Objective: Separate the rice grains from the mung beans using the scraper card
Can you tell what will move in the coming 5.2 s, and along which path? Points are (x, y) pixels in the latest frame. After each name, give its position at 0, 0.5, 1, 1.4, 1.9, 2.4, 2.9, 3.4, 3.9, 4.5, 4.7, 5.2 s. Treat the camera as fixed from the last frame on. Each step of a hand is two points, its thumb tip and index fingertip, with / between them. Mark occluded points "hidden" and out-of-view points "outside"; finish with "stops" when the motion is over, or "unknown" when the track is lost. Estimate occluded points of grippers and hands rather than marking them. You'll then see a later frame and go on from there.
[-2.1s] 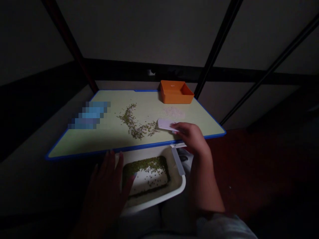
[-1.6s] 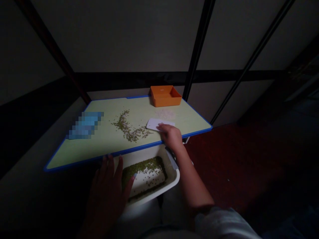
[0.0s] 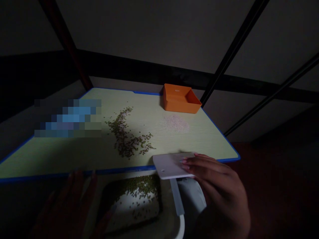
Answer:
white plastic scraper card: (173, 166) (171, 167) (168, 168) (170, 168) (182, 158) (176, 163) (175, 161) (177, 163) (175, 169) (184, 146) (176, 140) (167, 149)
right hand: (195, 176)/(184, 171) (188, 178)/(177, 176) (182, 179)/(171, 178) (185, 180)/(174, 179) (199, 166)/(191, 163) (197, 171)/(188, 171) (192, 170)/(183, 169) (201, 173)/(192, 172) (195, 179)/(185, 178) (199, 156)/(192, 153) (190, 149)/(183, 145) (183, 156)/(174, 155)

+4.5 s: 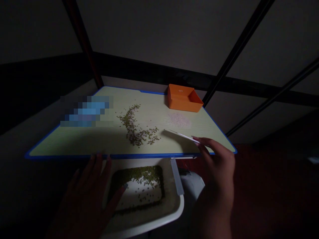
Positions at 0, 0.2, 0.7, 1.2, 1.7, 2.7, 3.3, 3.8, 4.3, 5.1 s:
white plastic scraper card: (186, 137) (179, 131) (171, 139) (179, 148) (166, 151) (176, 142) (181, 135) (182, 139) (180, 136) (180, 134)
right hand: (198, 144)/(192, 142) (191, 139)/(184, 136) (184, 144)/(177, 143) (197, 157)/(190, 154) (181, 162)/(173, 164) (188, 155)/(182, 150) (189, 144)/(184, 142) (195, 149)/(189, 146) (191, 145)/(186, 142) (191, 142)/(185, 141)

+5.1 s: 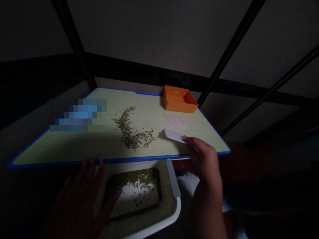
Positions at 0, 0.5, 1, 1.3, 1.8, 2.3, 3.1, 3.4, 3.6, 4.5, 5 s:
white plastic scraper card: (175, 136) (173, 145) (180, 142) (174, 146) (175, 138) (168, 139) (180, 145) (177, 147) (175, 146) (172, 141) (184, 142)
right hand: (187, 144)/(181, 143) (188, 151)/(182, 149) (193, 148)/(187, 148) (187, 152)/(181, 153) (187, 144)/(181, 142) (182, 144)/(175, 144) (194, 149)/(187, 148) (192, 151)/(184, 153) (189, 151)/(181, 152) (186, 146)/(178, 146) (198, 146)/(194, 141)

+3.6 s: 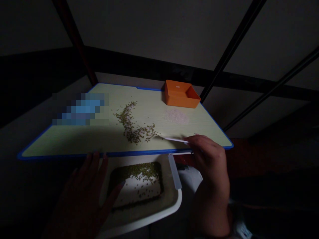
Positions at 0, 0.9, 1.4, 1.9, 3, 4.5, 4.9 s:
white plastic scraper card: (176, 139) (173, 135) (185, 135) (182, 137) (185, 133) (152, 128) (154, 131)
left hand: (118, 188)/(108, 160) (114, 188)/(106, 161) (116, 188)/(108, 160) (117, 189)/(107, 160) (115, 188)/(106, 160) (108, 187)/(104, 158) unknown
right hand: (190, 144)/(183, 145) (187, 140)/(180, 139) (200, 139)/(196, 134) (191, 127)/(189, 125) (198, 127)/(196, 124) (159, 133)/(153, 130) (165, 138)/(157, 134)

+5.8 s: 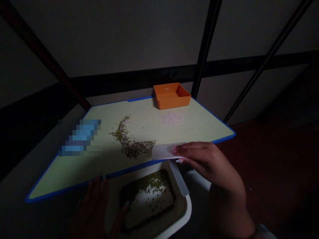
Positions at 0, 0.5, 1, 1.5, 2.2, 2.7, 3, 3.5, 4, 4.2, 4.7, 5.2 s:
white plastic scraper card: (167, 151) (169, 146) (172, 145) (170, 146) (167, 147) (168, 143) (169, 138) (167, 132) (171, 140) (172, 140) (168, 141) (170, 138)
right hand: (180, 158)/(171, 157) (183, 154)/(175, 153) (186, 152)/(176, 149) (183, 153)/(173, 151) (180, 154)/(171, 152) (179, 150)/(169, 148) (179, 147)/(171, 142) (177, 137)/(171, 134) (188, 144)/(179, 144) (187, 143)/(179, 145) (181, 143)/(175, 145) (185, 141)/(176, 141)

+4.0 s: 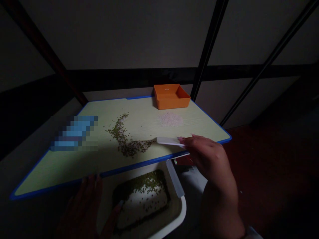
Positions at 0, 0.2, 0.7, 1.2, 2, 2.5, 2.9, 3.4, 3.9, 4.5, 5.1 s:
white plastic scraper card: (170, 141) (170, 141) (166, 141) (168, 138) (159, 146) (185, 137) (182, 143) (178, 145) (179, 144) (177, 144) (176, 145)
right hand: (186, 146)/(177, 145) (185, 144)/(177, 146) (180, 144)/(173, 145) (183, 142)/(175, 142) (175, 145)/(167, 147) (198, 128)/(197, 125) (191, 131)/(189, 130) (186, 132)/(184, 132) (188, 131)/(185, 131) (186, 132)/(184, 132) (184, 132)/(182, 133)

